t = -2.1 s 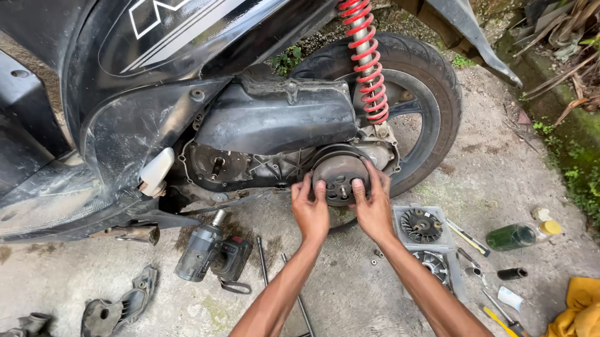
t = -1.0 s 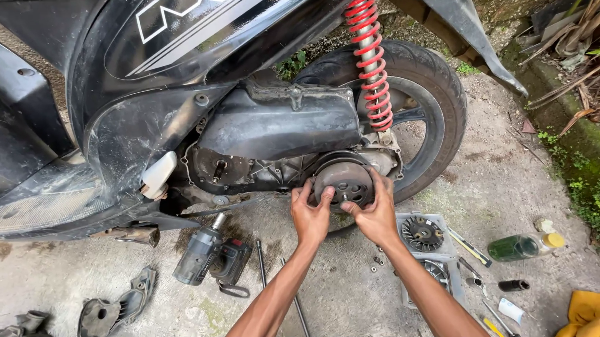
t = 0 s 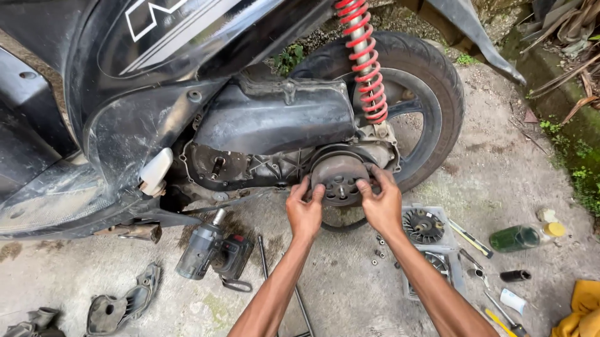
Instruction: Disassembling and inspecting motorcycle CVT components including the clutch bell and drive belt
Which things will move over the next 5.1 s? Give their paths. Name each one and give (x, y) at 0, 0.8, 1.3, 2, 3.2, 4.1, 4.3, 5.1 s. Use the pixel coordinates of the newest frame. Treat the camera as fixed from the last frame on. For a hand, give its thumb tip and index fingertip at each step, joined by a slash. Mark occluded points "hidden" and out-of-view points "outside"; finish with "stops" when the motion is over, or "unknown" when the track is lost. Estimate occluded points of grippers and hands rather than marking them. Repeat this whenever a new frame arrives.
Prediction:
black toothed drive belt: (342, 227) (342, 227) (342, 227) (341, 208) stops
left hand: (324, 188)/(310, 177) (325, 189)/(308, 179) (326, 184)/(313, 176) (321, 170)/(316, 169) (318, 171)/(314, 168) (313, 173)/(310, 175) (313, 176)/(314, 179) (308, 170)/(310, 174)
right hand: (359, 182)/(370, 166) (359, 182)/(371, 168) (368, 168)/(371, 169) (363, 155)/(355, 175) (364, 145)/(358, 168) (364, 159)/(368, 163) (363, 158)/(366, 160) (360, 147)/(370, 159)

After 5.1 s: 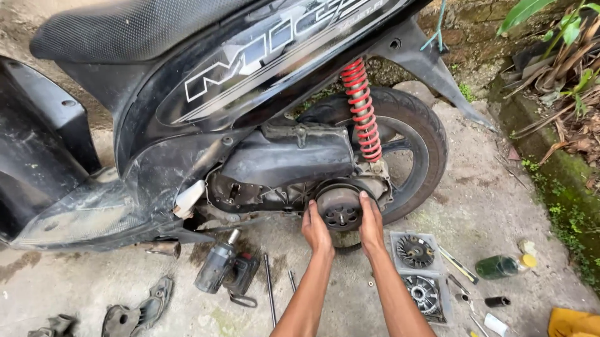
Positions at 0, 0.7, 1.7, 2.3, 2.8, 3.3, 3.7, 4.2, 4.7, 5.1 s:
round metal clutch bell: (339, 210) (343, 208) (347, 232) (458, 271) (406, 274) (355, 257) stops
clutch and driven pulley assembly: (338, 188) (340, 185) (347, 199) (346, 212) (348, 219) (351, 223) (345, 232) (325, 258) (327, 267) (332, 272)
black toothed drive belt: (341, 229) (341, 224) (347, 212) (354, 223) (351, 226) (347, 216) (347, 221) (336, 249) (335, 259) (336, 257)
left hand: (313, 198)/(315, 201) (305, 188)/(317, 191) (329, 202)/(322, 202) (345, 199)/(325, 207) (348, 205)/(327, 210) (349, 221)/(334, 210) (343, 235)/(327, 216) (333, 267)/(315, 242) (337, 272)/(323, 249) (335, 280)/(322, 247)
right hand: (358, 181)/(367, 190) (371, 179)/(361, 182) (355, 199)/(366, 215) (484, 256)/(451, 263) (385, 293)/(393, 283) (350, 270)/(352, 251) (356, 257)/(377, 226) (360, 255)/(362, 243) (354, 258)/(361, 246) (352, 262)/(358, 248)

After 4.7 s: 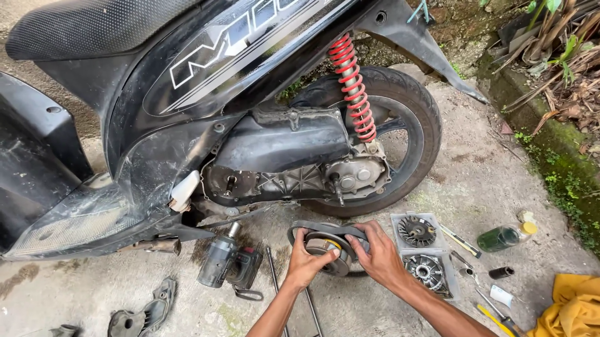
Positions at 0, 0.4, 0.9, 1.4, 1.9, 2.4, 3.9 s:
clutch and driven pulley assembly: (324, 251) (330, 256) (330, 262) (313, 265) (305, 243) (321, 238) (354, 226)
black toothed drive belt: (332, 243) (334, 242) (341, 260) (345, 272) (289, 269) (284, 294) (284, 294)
left hand: (334, 254)/(319, 233) (333, 262)/(319, 232) (333, 267)/(332, 239) (302, 253)/(304, 238) (278, 233)/(295, 234) (302, 224)/(314, 226) (339, 221)/(337, 226)
right hand: (350, 239)/(356, 227) (349, 244)/(354, 230) (346, 240)/(350, 235) (368, 232)/(365, 233) (337, 245)/(327, 253) (325, 248)/(342, 226) (368, 215)/(369, 223)

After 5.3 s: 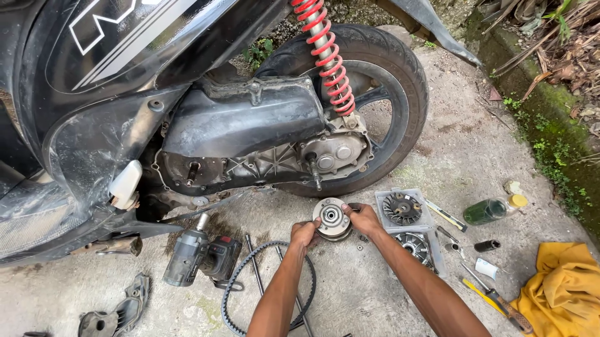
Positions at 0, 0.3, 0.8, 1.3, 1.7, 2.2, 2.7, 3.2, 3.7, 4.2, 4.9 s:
clutch and driven pulley assembly: (332, 218) (333, 219) (334, 217) (332, 221) (327, 223) (315, 224) (399, 192) stops
black toothed drive belt: (269, 288) (269, 288) (269, 288) (269, 288) (263, 293) (263, 294) (262, 291) (283, 275) (321, 266) (476, 203) outside
left hand: (320, 218)/(317, 225) (321, 222)/(319, 221) (318, 213)/(317, 221) (317, 223)/(315, 227) (286, 227)/(284, 229) (246, 248)/(248, 235) (241, 267)/(243, 249) (265, 255)/(263, 246) (297, 252)/(297, 241) (302, 227)/(310, 234) (374, 196)/(370, 193)
right hand: (343, 207)/(347, 209) (347, 209)/(351, 209) (349, 205)/(352, 205) (344, 209)/(348, 207) (340, 214)/(352, 199) (317, 241)/(316, 201) (304, 260)/(307, 269) (332, 238)/(333, 246) (373, 214)/(376, 226) (533, 212)/(522, 224) (597, 269)/outside

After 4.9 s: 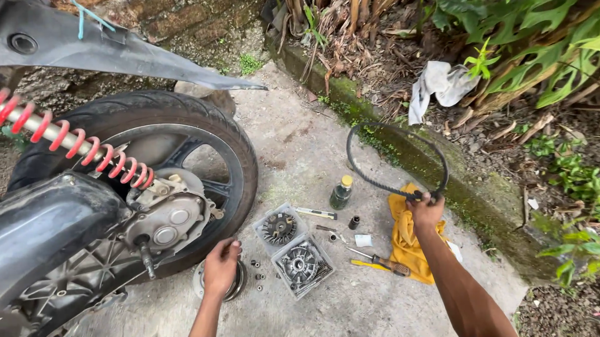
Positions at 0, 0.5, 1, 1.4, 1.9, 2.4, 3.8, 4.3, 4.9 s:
yellow cloth: (411, 239) (411, 239) (452, 197) (454, 209) stops
green bottle with yellow cap: (341, 193) (341, 193) (341, 193) (341, 193) (362, 158) (367, 156) (359, 162) stops
clear plastic parts box: (293, 250) (293, 250) (293, 250) (293, 250) (302, 234) (303, 231) (297, 199) (298, 195) (303, 186)
utility knife: (316, 213) (316, 213) (316, 213) (316, 213) (316, 213) (316, 213) hidden (378, 182) (370, 168)
black deep socket: (353, 223) (353, 223) (353, 223) (353, 223) (353, 223) (353, 223) (353, 223) (363, 218) (371, 213)
left hand: (236, 245)/(236, 242) (287, 208)/(287, 204) (299, 184)/(298, 180) (288, 201)/(285, 196) (284, 239)/(270, 236) (281, 236)/(272, 227) (278, 196)/(269, 193) (280, 204)/(275, 194) (334, 211)/(338, 198)
right hand: (426, 194)/(432, 192) (385, 216)/(421, 202) (462, 192)/(478, 184) (395, 195)/(383, 163) (357, 174)/(367, 152) (359, 168)/(374, 147) (361, 187)/(364, 183) (347, 192)/(347, 191) (374, 221)/(372, 208)

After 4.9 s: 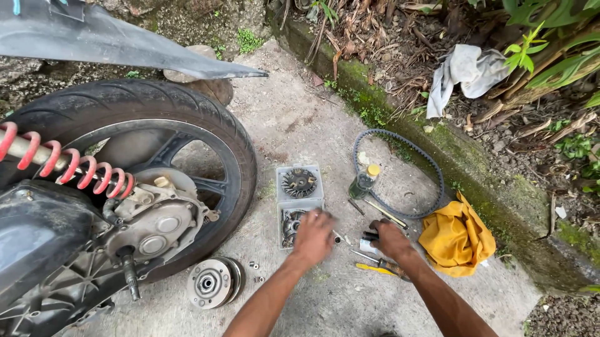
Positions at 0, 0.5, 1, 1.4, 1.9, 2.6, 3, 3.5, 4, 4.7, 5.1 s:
clear plastic parts box: (301, 206) (301, 206) (301, 206) (300, 205) (306, 207) (318, 202) stops
finned metal pulley face: (299, 183) (299, 183) (299, 183) (299, 183) (299, 183) (299, 183) (299, 183) (299, 183) (299, 183) (294, 183) (288, 171)
dark metal variator ramp plate: (300, 181) (300, 181) (300, 181) (300, 181) (300, 181) (300, 181) (300, 181) (308, 176) (277, 208) (255, 246) hidden
black deep socket: (371, 236) (377, 215) (374, 213) (374, 213) (374, 213) (374, 213) (374, 213) (374, 213) (374, 213) hidden hidden
small white packet: (367, 246) (367, 246) (367, 246) (370, 239) (373, 230) (373, 230) (373, 230) (373, 230) (373, 230) hidden hidden
wooden-handled screwdriver: (385, 265) (385, 265) (385, 265) (385, 265) (381, 264) (376, 263) (356, 215) (374, 230) (392, 245) hidden hidden
left hand: (332, 236)/(338, 221) (350, 228)/(347, 219) (314, 212)/(313, 201) (275, 238)/(276, 235) (291, 246)/(288, 238) (289, 244)/(288, 237) (290, 231)/(289, 224) (281, 237)/(282, 228) (282, 203)/(280, 197) (259, 237)/(249, 231) (266, 221)/(264, 218)
right hand: (374, 244)/(372, 229) (373, 220)/(378, 211) (380, 218)/(390, 198) (372, 240)/(373, 235) (328, 233)/(335, 235) (369, 277)/(377, 255) (356, 228)/(357, 223) (320, 182)/(322, 182) (310, 192)/(306, 200) (315, 194)/(316, 190) (315, 168)/(315, 173)

